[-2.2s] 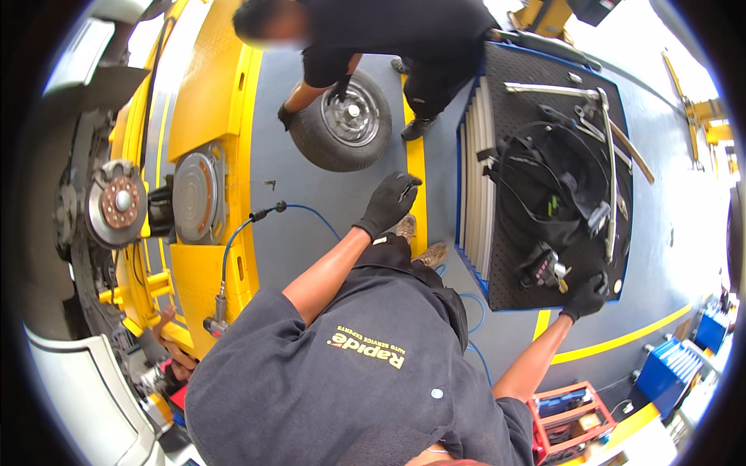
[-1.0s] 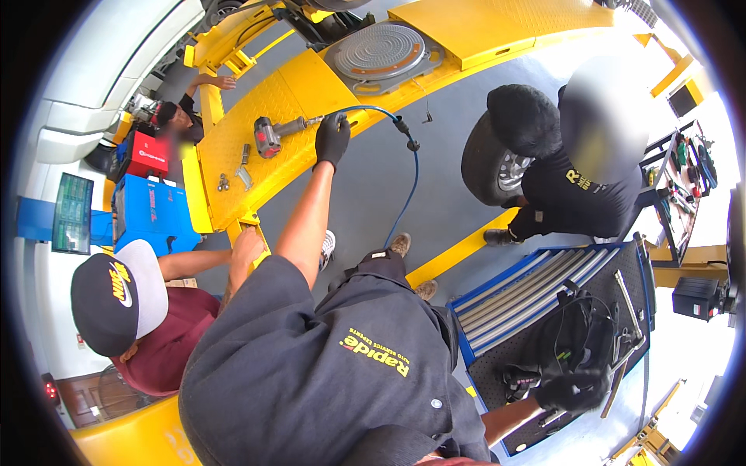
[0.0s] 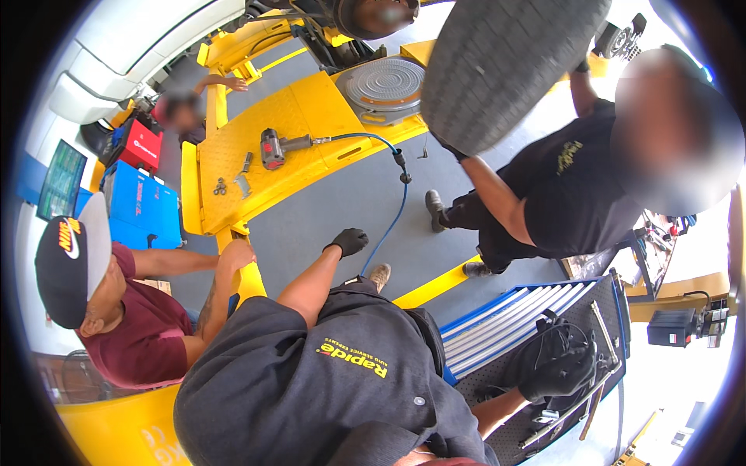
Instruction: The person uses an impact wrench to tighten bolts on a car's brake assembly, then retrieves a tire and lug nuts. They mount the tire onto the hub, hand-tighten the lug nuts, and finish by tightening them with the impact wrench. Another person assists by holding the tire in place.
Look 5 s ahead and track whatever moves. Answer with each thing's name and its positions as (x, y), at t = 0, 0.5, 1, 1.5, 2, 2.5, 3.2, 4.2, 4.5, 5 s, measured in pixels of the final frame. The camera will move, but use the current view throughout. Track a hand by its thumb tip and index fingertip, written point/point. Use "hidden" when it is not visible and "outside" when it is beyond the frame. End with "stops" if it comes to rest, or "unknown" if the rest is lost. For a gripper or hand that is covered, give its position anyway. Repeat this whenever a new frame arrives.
handful of metal lug nuts: (219, 186) (219, 186) hidden hidden hidden (240, 150) (318, 201) (299, 119) (284, 115) (269, 120)
metal lug nut: hidden hidden hidden hidden hidden hidden (318, 170) (371, 20) (403, 13) (402, 3)
left hand: (367, 239)/(362, 243) (296, 194)/(299, 188) (224, 184)/(209, 180) (226, 181)/(220, 183) (219, 186)/(214, 191) (225, 147)/(235, 141) (316, 175)/(329, 187) (297, 108)/(304, 107) (282, 104)/(287, 103) (265, 112)/(270, 111)
right hand: (584, 345)/(593, 339) (553, 318)/(562, 309) (516, 253)/(526, 241) (463, 218)/(466, 205) (452, 190)/(451, 180) (353, 154)/(342, 133) (329, 176)/(314, 159) (374, 20)/(368, 21) (401, 10)/(411, 10) (398, 6)/(405, 3)

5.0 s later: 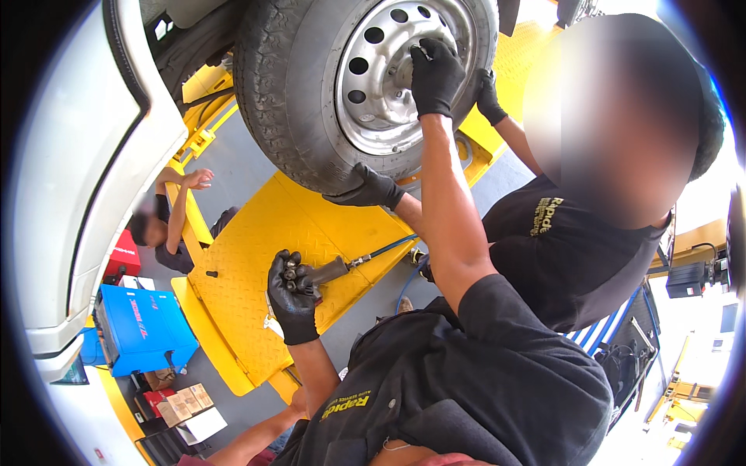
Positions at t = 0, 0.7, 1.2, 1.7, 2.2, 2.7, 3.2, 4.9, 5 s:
handful of metal lug nuts: (293, 271) (285, 273) (288, 266) (292, 270) (313, 285) (350, 303) (351, 312) (346, 286) (348, 286)
left hand: (278, 258)/(285, 254) (271, 259)/(279, 256) (273, 254)/(281, 250) (279, 254)/(285, 251) (298, 267)/(303, 260) (332, 291)/(337, 286) (332, 302)/(337, 296) (334, 273)/(339, 269) (333, 272)/(338, 269)
right hand: (416, 51)/(424, 46) (411, 49)/(420, 44) (415, 50)/(422, 46) (417, 48)/(423, 48) (410, 43)/(420, 47) (404, 51)/(409, 46) (406, 47)/(413, 56) (427, 41)/(429, 51) (426, 42)/(430, 51)

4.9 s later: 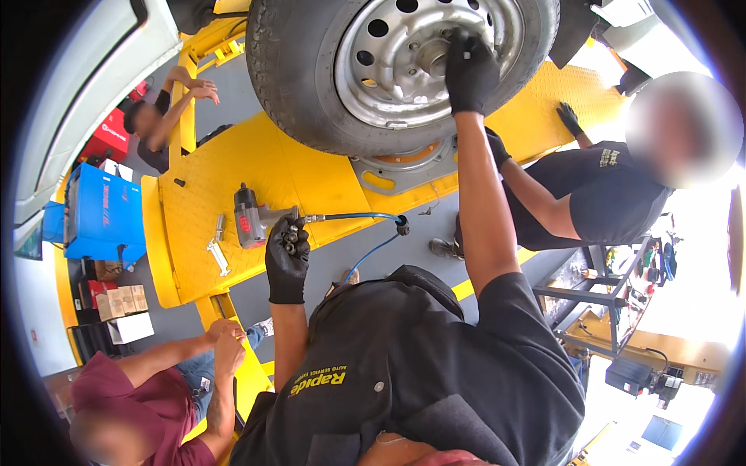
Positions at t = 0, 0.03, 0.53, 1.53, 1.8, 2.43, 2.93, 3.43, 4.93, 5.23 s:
tire on silver steel rim: (410, 56) (410, 56) (410, 56) (413, 62) (416, 53) (384, 55) (386, 61) (380, 60) (418, 58) (416, 61)
handful of metal lug nuts: (291, 238) (293, 239) (283, 224) hidden hidden hidden hidden hidden hidden hidden
metal lug nut: hidden hidden hidden hidden hidden hidden hidden (419, 137) (416, 79) (414, 77)
left hand: (284, 221)/(291, 219) (285, 220)/(290, 218) (275, 207)/(281, 206) outside outside (321, 97)/(319, 98) (408, 146)/(409, 139) (414, 142)/(424, 120) (424, 125)/(428, 115) (425, 128)/(428, 116)
right hand: (467, 32)/(467, 44) (466, 33)/(467, 44) (467, 33)/(471, 44) (454, 125)/(458, 130) (442, 112)/(456, 116) (439, 114)/(453, 118) (442, 116)/(461, 120) (421, 140)/(419, 134) (412, 85)/(420, 83) (412, 85)/(421, 85)

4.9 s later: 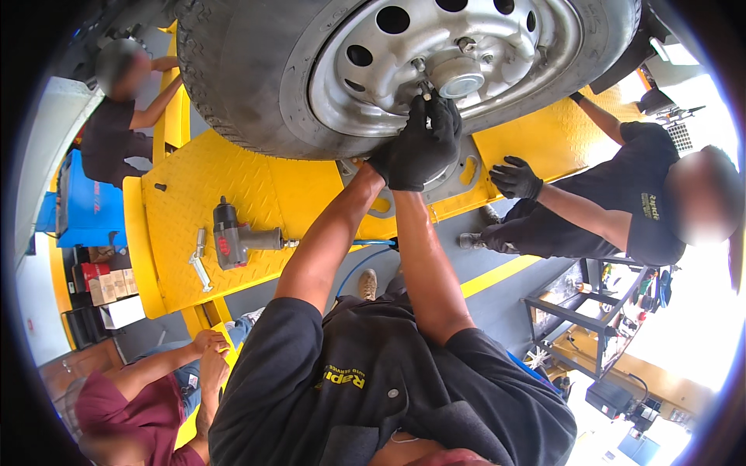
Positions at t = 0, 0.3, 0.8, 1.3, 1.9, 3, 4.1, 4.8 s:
left hand: (430, 141)/(435, 128) (430, 144)/(435, 129) (431, 145)/(436, 129) (433, 150)/(438, 133) (437, 152)/(443, 133) stops
right hand: (421, 102)/(431, 100) (420, 102)/(432, 103) (421, 103)/(427, 99) (427, 104)/(429, 100) (433, 111)/(436, 106) (428, 99)/(434, 105) (428, 100)/(428, 109) (435, 110)/(426, 111)

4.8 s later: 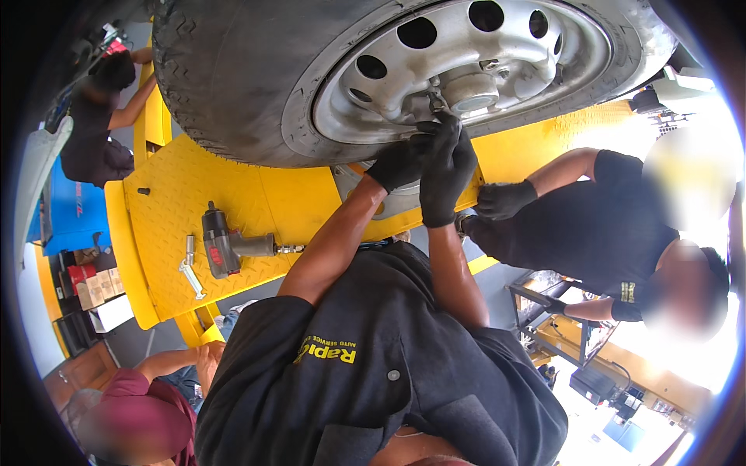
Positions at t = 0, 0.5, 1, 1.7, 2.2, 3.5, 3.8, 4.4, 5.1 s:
handful of metal lug nuts: hidden hidden hidden hidden hidden hidden hidden (363, 225) (347, 231)
left hand: (432, 152)/(435, 134) (431, 155)/(435, 144) (434, 156)/(437, 144) (428, 154)/(430, 142) (418, 171)/(416, 163) (256, 193)/(257, 180) (269, 199)/(274, 189) (360, 194)/(368, 182) (346, 198)/(359, 193)
right hand: (437, 118)/(426, 118) (425, 127)/(423, 122) (443, 131)/(430, 120) (431, 125)/(422, 112) (425, 108)/(416, 116) (457, 86)/(481, 80) (478, 65)/(490, 62) (465, 57)/(483, 52) (472, 64)/(489, 61)

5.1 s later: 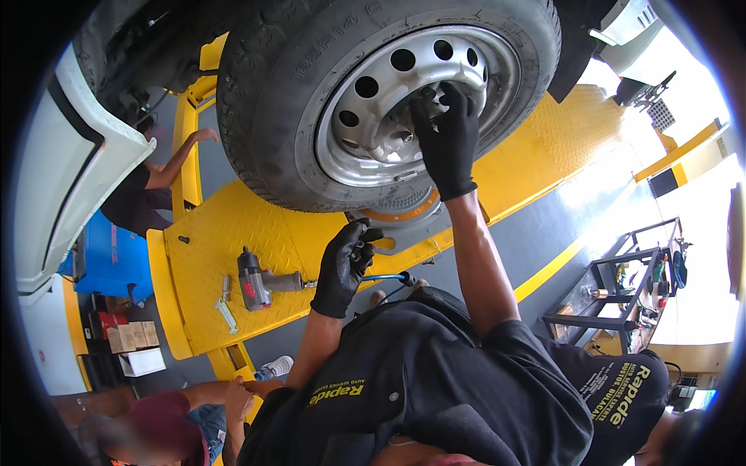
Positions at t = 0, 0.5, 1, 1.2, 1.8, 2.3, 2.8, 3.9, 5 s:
handful of metal lug nuts: (359, 254) hidden hidden hidden (390, 234) (396, 232) (388, 240) (394, 241) (363, 257)
metal lug nut: hidden hidden (405, 183) (431, 166) (451, 103) (450, 102) (450, 100) stops
left hand: (356, 226)/(366, 222) (359, 224)/(367, 214) (395, 185)/(405, 178) (400, 180)/(409, 176) (387, 215)/(395, 208) (394, 211)/(403, 205) (390, 216)/(399, 208) (397, 218)/(407, 212) (363, 243)/(374, 233)
right hand: (425, 100)/(438, 95) (424, 94)/(442, 90) (416, 192)/(410, 169) (438, 171)/(439, 154) (452, 114)/(458, 102) (456, 103)/(450, 115) (466, 100)/(453, 115) (469, 96)/(456, 110) (461, 99)/(453, 110)

